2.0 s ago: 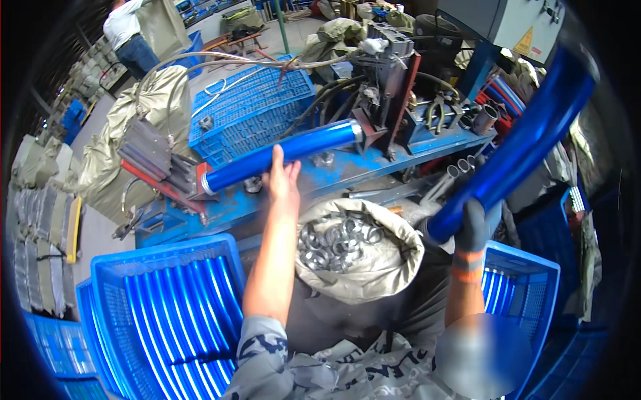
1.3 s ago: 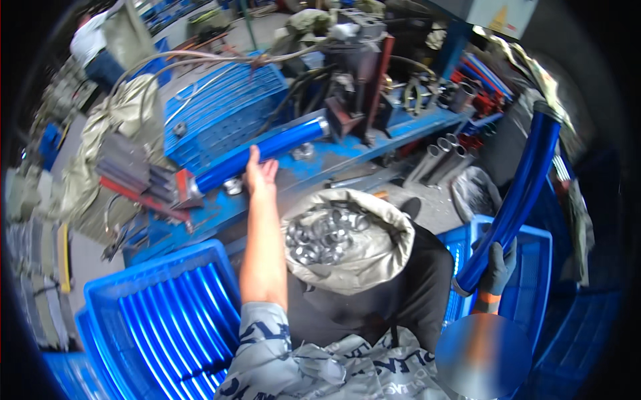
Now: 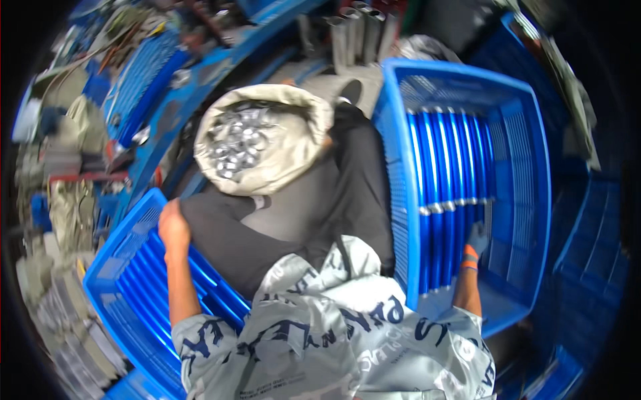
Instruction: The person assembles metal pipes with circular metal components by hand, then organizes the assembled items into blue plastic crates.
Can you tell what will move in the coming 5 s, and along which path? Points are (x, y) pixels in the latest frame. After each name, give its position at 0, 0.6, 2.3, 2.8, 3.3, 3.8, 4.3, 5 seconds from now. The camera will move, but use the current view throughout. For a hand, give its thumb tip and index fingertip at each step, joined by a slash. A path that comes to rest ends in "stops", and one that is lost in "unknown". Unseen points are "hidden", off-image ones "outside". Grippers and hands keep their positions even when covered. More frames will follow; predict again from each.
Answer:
blue metal pipe: hidden hidden hidden (202, 379) (138, 262) (159, 225) (163, 227) (155, 226)
silver metal ring: hidden hidden hidden hidden (211, 158) (193, 156) (204, 160) (106, 266)
left hand: (180, 214)/(177, 199) (202, 155)/(187, 155) (179, 261)/(164, 260) (205, 378)/(197, 380) (146, 274)/(128, 262) (162, 243)/(150, 217) (170, 238)/(155, 211) (132, 243)/(140, 227)
right hand: (475, 224)/(478, 221) (263, 127)/(272, 122) (274, 119)/(279, 105) (269, 108)/(271, 102) (221, 141)/(218, 148) (200, 172)/(188, 147) (212, 169)/(203, 143) (265, 156)/(268, 146)

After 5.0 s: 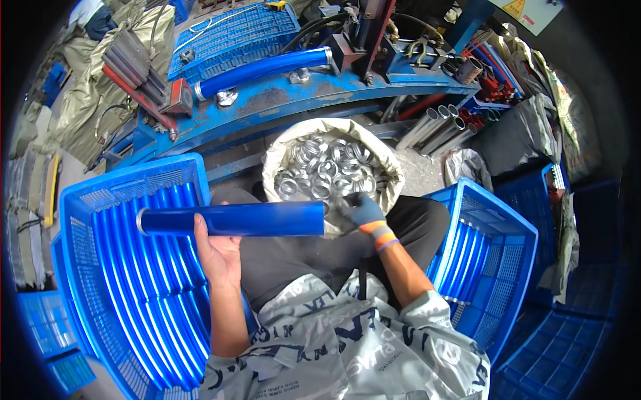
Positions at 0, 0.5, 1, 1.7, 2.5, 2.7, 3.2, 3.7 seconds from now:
blue metal pipe: (262, 70) (262, 70) (262, 70) (262, 70) outside (456, 19) (492, 105) (464, 329)
blue metal pipe: (232, 220) (255, 217) (252, 223) (243, 184) (236, 65) (248, 42) (254, 51) (263, 65)
silver metal ring: (141, 222) (160, 239) (154, 246) (155, 210) (151, 105) (176, 80) (186, 83) hidden
silver metal ring: (344, 202) (333, 201) (331, 203) (316, 166) (328, 63) (318, 31) (318, 42) hidden
left hand: (195, 221)/(209, 208) (207, 226)/(221, 211) (206, 233)/(219, 217) (198, 206)/(213, 193) (234, 107)/(231, 107) (246, 57)/(244, 68) (251, 60)/(256, 74) (246, 63)/(247, 76)
right hand: (342, 208)/(345, 199) (337, 220)/(335, 182) (333, 222)/(332, 180) (334, 155)/(330, 131) (340, 16)/outside (434, 88)/(437, 60) (468, 180)/(480, 160) (446, 345)/(462, 343)

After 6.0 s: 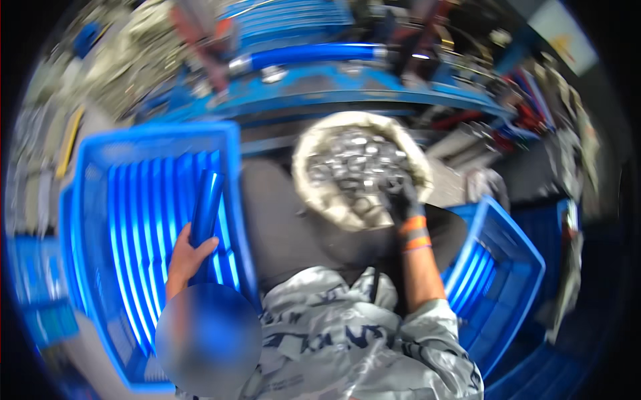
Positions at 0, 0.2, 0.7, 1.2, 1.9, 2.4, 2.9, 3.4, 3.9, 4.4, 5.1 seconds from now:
blue metal pipe: (312, 53) (312, 53) (312, 53) (312, 53) (312, 53) (312, 53) (311, 46) outside (573, 187) (554, 291) (451, 358)
blue metal pipe: (203, 228) (279, 199) (291, 202) (289, 193) (282, 185) (285, 178) (225, 180) (256, 134) (317, 49) (316, 50) (313, 44)
silver metal ring: (243, 64) (243, 64) (243, 64) (243, 64) (243, 64) (243, 64) (246, 59) outside hidden (603, 268) (470, 333)
silver metal ring: (380, 52) (380, 52) (380, 52) (380, 52) (380, 52) (380, 52) (377, 44) (441, 129) (489, 245) (496, 303) hidden
silver metal ring: hidden (400, 186) (391, 192) (370, 158) (172, 182) (191, 185) (140, 201) (165, 139) (245, 58) (245, 58) hidden
silver metal ring: hidden hidden hidden (388, 196) (395, 188) (378, 173) (288, 130) (334, 81) (392, 29) (395, 32) hidden
left hand: (218, 243)/(208, 225) (280, 218)/(283, 179) (293, 219)/(307, 187) (294, 212)/(299, 178) (236, 184)/(254, 171) (240, 180)/(258, 170) (189, 198)/(204, 184) (230, 144)/(236, 139) (312, 39)/(309, 50) (310, 40)/(310, 54) (238, 126)/(233, 124)
right hand: (406, 183)/(396, 175) (420, 194)/(404, 174) (382, 214)/(389, 178) (414, 189)/(388, 177) (383, 210)/(392, 168) (382, 190)/(384, 161) (341, 69)/(338, 46) outside (537, 216)/(552, 204) (529, 300)/(545, 297) (444, 374)/(448, 373)

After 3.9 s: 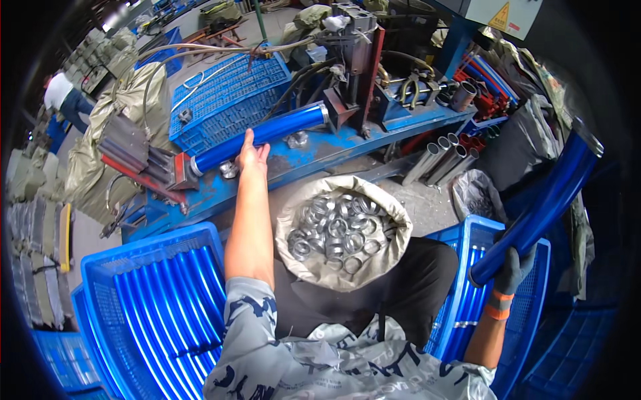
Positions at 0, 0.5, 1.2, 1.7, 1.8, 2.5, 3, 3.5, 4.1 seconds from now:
blue metal pipe: (543, 208) (551, 282) (480, 358) (470, 352) (469, 350) (486, 346) hidden hidden hidden
blue metal pipe: hidden hidden hidden hidden hidden (240, 357) (263, 287) (277, 301) (280, 303)
silver metal ring: (588, 138) (591, 253) (490, 331) (483, 327) (482, 326) hidden hidden hidden hidden
silver metal ring: (474, 278) (500, 308) hidden hidden hidden hidden hidden hidden hidden
silver metal ring: (195, 166) (194, 166) hidden hidden hidden hidden (200, 179) stops
silver metal ring: hidden hidden hidden hidden hidden hidden hidden (357, 251) (354, 269)
left hand: (252, 129)/(253, 138) (250, 131)/(254, 141) (212, 240)/(208, 238) (245, 342)/(242, 338) (253, 354)/(250, 350) (248, 364)/(244, 361) (278, 301)/(260, 269) (281, 309)/(277, 276) (285, 314)/(290, 281)
right hand: (511, 249)/(525, 226) (529, 298)/(544, 288) (478, 374)/(482, 371) (458, 372)/(471, 369) (455, 373)/(466, 370) (491, 351)/(493, 352) (351, 257)/(358, 243) (373, 251)/(361, 241) (359, 284)/(354, 258)

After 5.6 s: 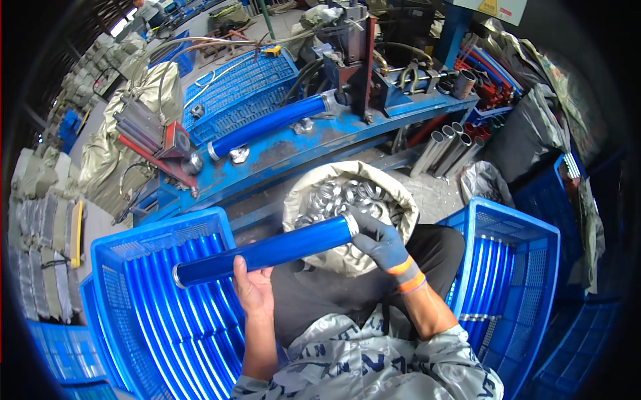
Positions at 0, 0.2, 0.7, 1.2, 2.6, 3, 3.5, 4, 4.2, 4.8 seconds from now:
blue metal pipe: (270, 122) (270, 122) (264, 123) (404, 12) (457, 346) (416, 347) (445, 351) hidden hidden hidden
blue metal pipe: (266, 252) (256, 241) (216, 239) (266, 141) (268, 117) stops
silver metal ring: (177, 276) (169, 267) (159, 283) (190, 171) hidden hidden hidden (203, 149) stops
silver metal ring: (352, 225) (340, 211) (267, 193) (342, 116) hidden hidden hidden (322, 96) stops
left hand: (237, 257)/(242, 243) (227, 249)/(234, 234) (197, 259)/(205, 248) (254, 147)/(251, 144) (271, 155)/(270, 156) (258, 191)/(254, 189) (286, 231)/(276, 220) (279, 278)/(271, 268) (222, 332)/(208, 327) (217, 380)/(203, 383)
right hand: (353, 239)/(350, 210) (342, 231)/(339, 199) (273, 106)/(265, 89) (366, 43)/(382, 12) (437, 374)/(452, 370) (408, 373)/(417, 371) (472, 322)/(470, 323) (369, 228)/(372, 226) (369, 229)/(374, 228) (368, 232)/(368, 222)

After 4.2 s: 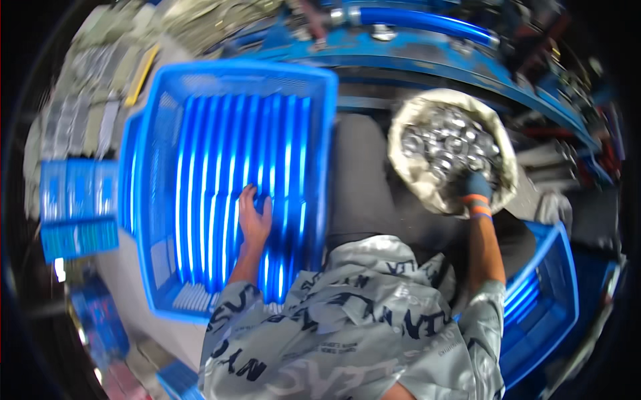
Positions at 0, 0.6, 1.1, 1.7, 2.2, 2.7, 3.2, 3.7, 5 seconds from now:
blue metal pipe: (428, 22) (428, 22) (428, 22) (428, 22) (428, 22) (428, 22) (428, 22) (428, 22) (573, 166)
blue metal pipe: hidden (216, 255) (221, 181) (364, 181) (365, 181) (345, 157) (362, 163) (328, 130) (395, 20)
silver metal ring: (495, 41) (495, 41) (495, 41) (495, 41) (495, 41) (495, 41) (495, 41) (495, 41) (492, 210)
silver metal ring: hidden hidden hidden (471, 187) (464, 186) (200, 117) (215, 141) (224, 138) (317, 18)
silver metal ring: hidden hidden hidden hidden hidden (486, 197) (472, 192) (416, 131) (465, 35)
left hand: (262, 211)/(248, 201) (227, 261)/(208, 260) (237, 206)/(217, 185) (349, 199)/(366, 163) (352, 200)/(369, 161) (296, 144)/(321, 126) (319, 156)/(341, 138) (277, 133)/(306, 119) (394, 11)/(390, 24)
right hand: (447, 178)/(450, 179) (444, 180)/(448, 170) (479, 174)/(467, 167) (464, 212)/(476, 171) (463, 206)/(467, 173) (496, 214)/(488, 170) (460, 216)/(478, 167) (463, 79)/(468, 56) (546, 188)/(546, 170)

